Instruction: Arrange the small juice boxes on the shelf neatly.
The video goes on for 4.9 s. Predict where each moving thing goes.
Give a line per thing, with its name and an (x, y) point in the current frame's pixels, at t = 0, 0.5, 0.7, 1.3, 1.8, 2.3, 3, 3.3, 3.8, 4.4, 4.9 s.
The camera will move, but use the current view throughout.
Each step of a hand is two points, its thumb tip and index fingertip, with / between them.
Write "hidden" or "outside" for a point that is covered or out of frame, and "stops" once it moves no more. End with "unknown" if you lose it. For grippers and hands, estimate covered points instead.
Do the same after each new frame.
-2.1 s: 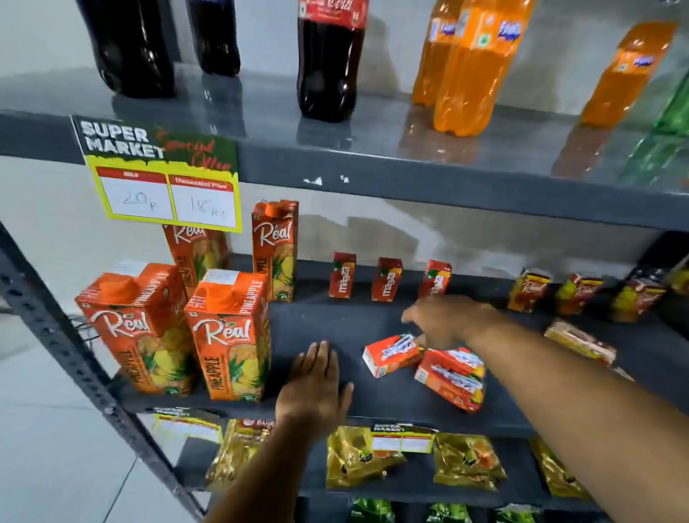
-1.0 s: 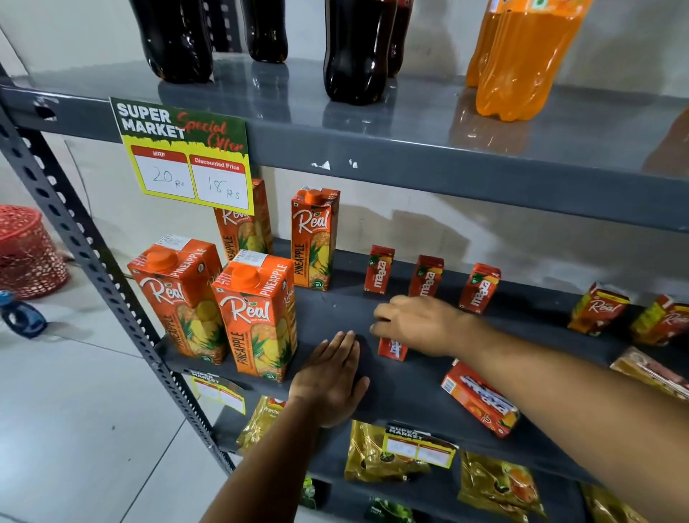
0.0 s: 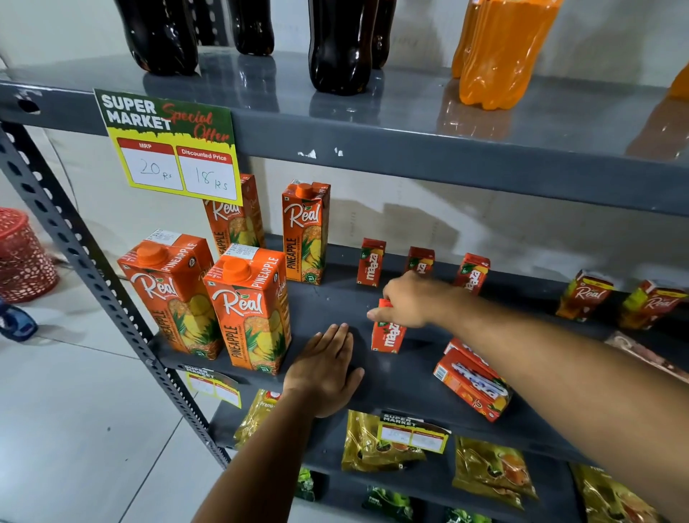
small red Maaza juice box: (474, 359) (474, 359) (476, 347) (454, 319) (438, 322) (441, 319) stops
small red Maaza juice box: (472, 386) (472, 386) (472, 386) (472, 386) (472, 386) (472, 386) (465, 375) (494, 364) (488, 334) (482, 335) (487, 330)
right hand: (365, 312)/(393, 312) (497, 356)/(486, 330) (498, 376)/(493, 357) (474, 314)/(449, 294) (434, 303)/(416, 291) (422, 300)/(454, 303) (466, 398)/(484, 369) (523, 377)/(503, 347) (481, 321)/(477, 301) (481, 325)/(487, 306) (494, 280)/(502, 299)

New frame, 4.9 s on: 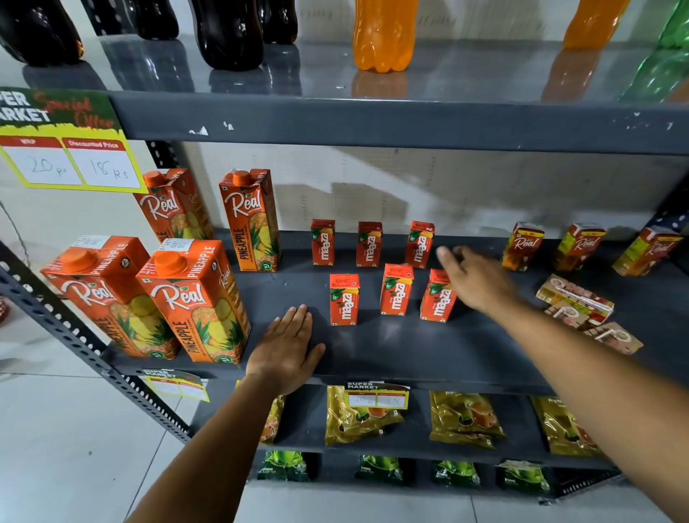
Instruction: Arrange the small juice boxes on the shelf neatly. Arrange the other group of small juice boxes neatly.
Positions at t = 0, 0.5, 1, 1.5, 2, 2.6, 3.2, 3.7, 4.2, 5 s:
small red Maaza juice box: (343, 300) (349, 290) (365, 291) (367, 316) (369, 329) (368, 336) stops
small red Maaza juice box: (396, 289) (396, 289) (392, 290) (397, 315) (400, 329) (400, 338) stops
small red Maaza juice box: (438, 295) (425, 292) (415, 291) (421, 316) (429, 330) (429, 340) stops
small Real juice box: (615, 339) (615, 339) (615, 339) (615, 339) (615, 339) (615, 339) (615, 339) (615, 339) (600, 351) outside
left hand: (320, 343)/(306, 308) (353, 272)/(353, 276) (368, 269)/(366, 272) (378, 297)/(378, 303) (376, 305)/(380, 317) (381, 308)/(380, 330) (346, 303)/(358, 299) (536, 344)/(515, 311) (515, 344)/(482, 317) (516, 344)/(484, 316)
right hand: (437, 248)/(451, 265) (427, 261)/(419, 269) (417, 259)/(410, 268) (425, 287)/(418, 297) (438, 301)/(420, 309) (431, 312)/(419, 322) (481, 308)/(449, 304) (623, 320)/(624, 302) (589, 366)/(562, 325) (663, 312)/outside

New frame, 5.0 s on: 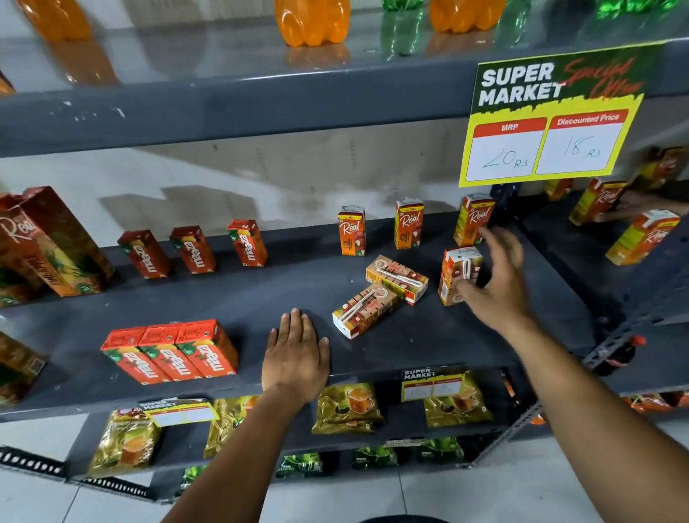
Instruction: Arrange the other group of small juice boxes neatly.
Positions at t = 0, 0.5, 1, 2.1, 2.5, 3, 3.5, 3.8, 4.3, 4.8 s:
small Real juice box: (460, 275) (473, 273) (488, 292) (469, 304) stops
small Real juice box: (397, 278) (397, 278) (397, 278) (415, 261) (423, 294) (432, 295) (426, 298) (425, 304) (403, 312) (403, 312)
small Real juice box: (365, 310) (365, 310) (365, 310) (365, 310) (365, 310) (365, 310) (365, 310) (365, 310) (365, 310) (341, 299)
right hand: (458, 282)/(474, 231) (471, 265)/(461, 246) (471, 274)/(494, 262) (417, 249)/(412, 249) (419, 281)/(412, 278) (444, 290)/(403, 269) (425, 287)/(433, 261) (409, 285)/(448, 270) (388, 303)/(367, 283) (345, 316)/(334, 287)

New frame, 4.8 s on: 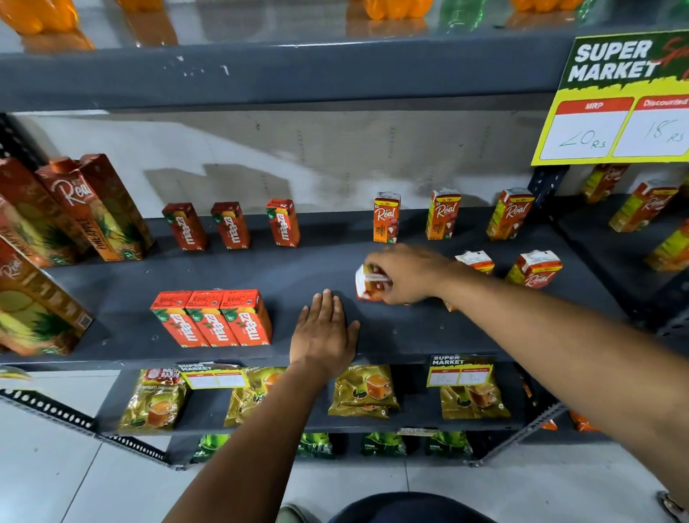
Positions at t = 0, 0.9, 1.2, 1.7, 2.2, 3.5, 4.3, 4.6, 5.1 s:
small Real juice box: (533, 272) (533, 272) (533, 272) (533, 272) (533, 272) (549, 310) (548, 314) (539, 313) (543, 320)
small Real juice box: (470, 274) (470, 274) (470, 274) (470, 274) (470, 274) (519, 310) (515, 313) (508, 312) (494, 310)
small Real juice box: (372, 283) (390, 285) (390, 291) (401, 296) (403, 291) (465, 307) (457, 308) (458, 309) (464, 312)
left hand: (354, 318)/(333, 293) (354, 318)/(335, 292) (354, 319)/(334, 293) (354, 319)/(333, 294) (355, 300)/(339, 289) (453, 282)/(450, 284) (475, 345)/(457, 303) (474, 344)/(454, 300) (362, 356)/(346, 330)
right hand: (378, 298)/(369, 270) (394, 275)/(379, 237) (407, 279)/(368, 279) (376, 274)/(414, 270) (588, 207)/(584, 209) (533, 273)/(523, 278) (552, 278)/(519, 288) (551, 281)/(519, 291) (550, 332)/(549, 330)

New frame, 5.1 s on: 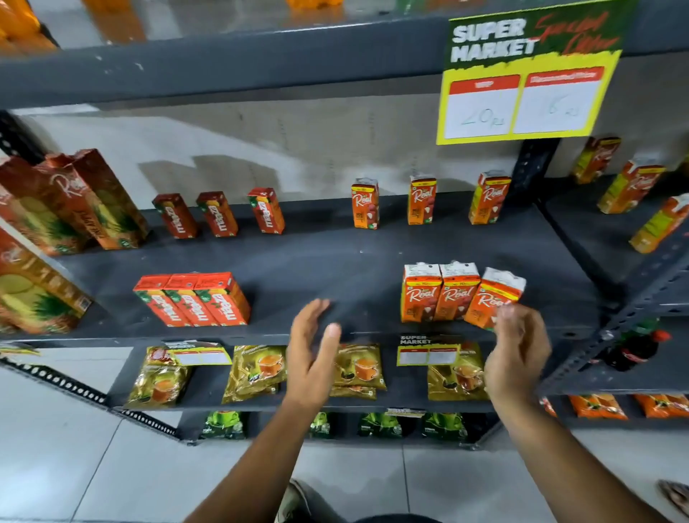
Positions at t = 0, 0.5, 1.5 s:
left hand: (321, 333)/(310, 309) (415, 278)/(391, 257) (427, 269)/(428, 272)
right hand: (498, 310)/(500, 308) (509, 277)/(499, 277) (507, 271)/(489, 276)

